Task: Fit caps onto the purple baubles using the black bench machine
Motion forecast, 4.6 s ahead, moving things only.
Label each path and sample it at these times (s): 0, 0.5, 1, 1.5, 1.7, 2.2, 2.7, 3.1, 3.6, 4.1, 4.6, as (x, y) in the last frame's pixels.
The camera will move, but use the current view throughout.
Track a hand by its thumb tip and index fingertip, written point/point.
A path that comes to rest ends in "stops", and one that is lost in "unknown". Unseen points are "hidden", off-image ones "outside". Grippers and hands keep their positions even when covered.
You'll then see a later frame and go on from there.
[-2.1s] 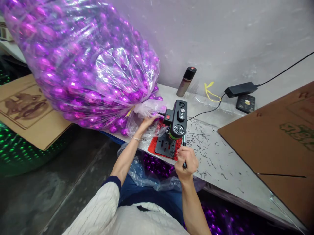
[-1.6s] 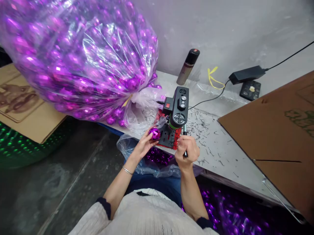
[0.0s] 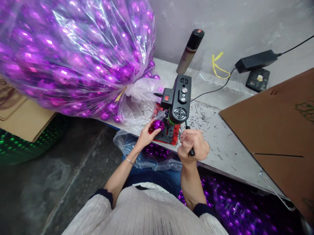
black machine lever handle: (190, 146) (190, 148) (181, 148) (179, 148) (176, 146) (190, 145) (187, 148) (188, 147) (190, 146) (188, 148) (186, 148)
purple bauble: (158, 125) (166, 127) (166, 128) (166, 128) (166, 127) (165, 142) hidden hidden hidden hidden hidden
purple bauble: hidden hidden hidden hidden hidden hidden hidden (153, 115) (157, 129) (164, 129) (166, 127)
left hand: (162, 130)/(158, 120) (170, 133)/(166, 122) (170, 133)/(167, 122) (170, 133)/(166, 121) (169, 133)/(166, 121) (166, 150)/(163, 135) (162, 104)/(162, 105) (153, 115)/(152, 110) (160, 133)/(156, 122) (167, 134)/(164, 122) (170, 132)/(165, 121)
right hand: (185, 136)/(179, 141) (185, 137)/(179, 142) (178, 144)/(173, 146) (178, 146)/(172, 145) (175, 145)/(170, 146) (186, 135)/(179, 142) (184, 138)/(177, 145) (183, 137)/(178, 144) (185, 136)/(179, 142) (184, 137)/(178, 143) (182, 139)/(176, 145)

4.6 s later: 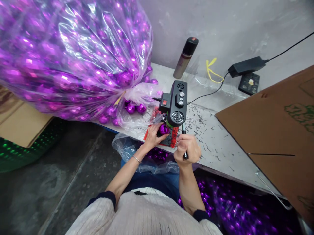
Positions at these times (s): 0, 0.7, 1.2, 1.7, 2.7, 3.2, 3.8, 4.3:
black machine lever handle: (185, 150) (179, 151) (174, 149) (185, 151) (190, 148) (189, 149) (182, 151) (179, 151)
purple bauble: (164, 129) (164, 130) (165, 130) (162, 149) hidden hidden hidden hidden
purple bauble: (142, 108) (142, 108) (142, 108) (142, 108) (160, 132) (166, 132) (165, 129) (165, 128)
left hand: (168, 134)/(164, 124) (169, 136)/(164, 124) (168, 135)/(164, 124) (163, 154)/(159, 137) (164, 136)/(157, 126) (167, 136)/(163, 125) stops
right hand: (180, 141)/(175, 147) (177, 148)/(171, 148) (174, 148)/(170, 149) (181, 141)/(175, 146) (185, 137)/(179, 144) (183, 139)/(178, 145) (178, 144)/(173, 147) (176, 148)/(171, 148)

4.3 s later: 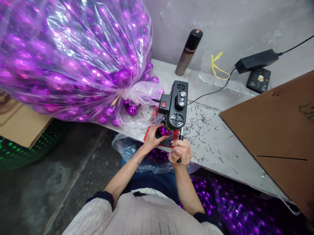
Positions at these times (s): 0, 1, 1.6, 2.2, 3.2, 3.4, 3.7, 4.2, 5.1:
black machine lever handle: (179, 154) (184, 155) (183, 155) (183, 155) (189, 154) (186, 155) (180, 154) (179, 154) (186, 154)
purple bauble: (164, 131) (165, 151) hidden hidden hidden hidden hidden hidden hidden
purple bauble: (132, 110) (132, 110) (139, 115) (142, 115) (165, 131) (165, 130) (165, 131) (165, 131) (161, 148)
left hand: (168, 136)/(163, 126) (162, 152)/(161, 138) (145, 118)/(143, 112) (144, 112)/(143, 110) (168, 136)/(163, 125) (169, 136)/(164, 123) (169, 137)/(163, 124) (169, 137)/(163, 124) (153, 134)/(152, 125)
right hand: (177, 151)/(171, 150) (181, 146)/(174, 149) (179, 146)/(173, 151) (179, 145)/(174, 150) (184, 143)/(178, 148) (181, 145)/(176, 148) (176, 150)/(171, 149) (174, 151)/(170, 149) (182, 143)/(176, 149)

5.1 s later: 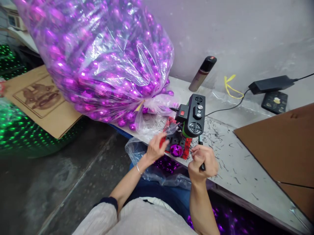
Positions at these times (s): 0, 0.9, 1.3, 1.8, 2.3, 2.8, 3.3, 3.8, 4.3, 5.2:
black machine lever handle: (202, 161) (201, 162) (200, 162) (200, 162) (200, 163) (195, 162) (193, 162) (190, 161) (202, 161) (200, 161)
purple bauble: hidden (151, 133) (155, 138) (172, 140) (177, 140) (177, 140) (177, 140) (178, 140) (173, 156) hidden
purple bauble: hidden (146, 113) (146, 113) (146, 113) (146, 113) (146, 113) (146, 113) (146, 113) (146, 113) (164, 136)
left hand: (166, 141)/(165, 132) (149, 131)/(151, 129) (151, 135)/(158, 135) (174, 146)/(169, 133) (179, 147)/(176, 134) (180, 147)/(177, 134) (180, 147)/(177, 134) (180, 146)/(178, 134) (172, 156)/(170, 141) (161, 133)/(161, 127)
right hand: (198, 151)/(191, 156) (196, 152)/(190, 156) (196, 152)/(190, 156) (195, 152)/(190, 156) (195, 153)/(189, 156) (192, 156)/(187, 157) (191, 159)/(185, 157) (190, 158)/(184, 158) (199, 151)/(192, 155) (196, 151)/(190, 156)

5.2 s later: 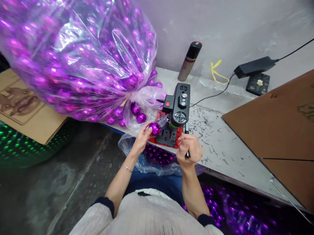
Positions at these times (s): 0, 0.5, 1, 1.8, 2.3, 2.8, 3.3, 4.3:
purple bauble: (155, 129) (161, 130) (168, 132) (168, 131) (167, 131) (166, 135) hidden hidden
purple bauble: (141, 118) (141, 118) (141, 118) (141, 118) (141, 118) (141, 118) (141, 116) (166, 132)
left hand: (151, 127)/(152, 121) (164, 134)/(159, 124) (171, 137)/(167, 125) (172, 138)/(166, 126) (170, 136)/(165, 125) (169, 142)/(164, 129) (144, 116)/(137, 111) (169, 139)/(164, 127)
right hand: (183, 140)/(178, 146) (185, 139)/(180, 144) (185, 140)/(179, 144) (180, 148)/(175, 148) (179, 147)/(173, 147) (186, 137)/(178, 142) (180, 141)/(175, 145) (185, 137)/(181, 143)

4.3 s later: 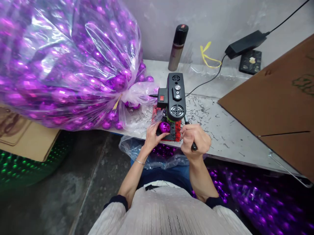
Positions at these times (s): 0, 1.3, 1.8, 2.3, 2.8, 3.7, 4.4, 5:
black machine lever handle: (192, 141) (184, 145) (183, 144) (182, 143) (191, 141) (186, 142) (190, 143) (188, 144)
purple bauble: (164, 127) (166, 125) (166, 125) (166, 125) (167, 138) hidden hidden hidden
purple bauble: hidden hidden hidden (133, 108) (133, 108) (147, 118) (158, 126) (167, 126)
left hand: (169, 133)/(162, 122) (170, 130)/(165, 120) (170, 130)/(165, 120) (170, 129)/(165, 119) (171, 145)/(163, 130) unknown
right hand: (184, 131)/(180, 138) (179, 141)/(175, 142) (180, 141)/(175, 142) (180, 140)/(174, 142) (186, 131)/(179, 139) (181, 135)/(176, 141) (184, 133)/(179, 140) (182, 136)/(177, 141)

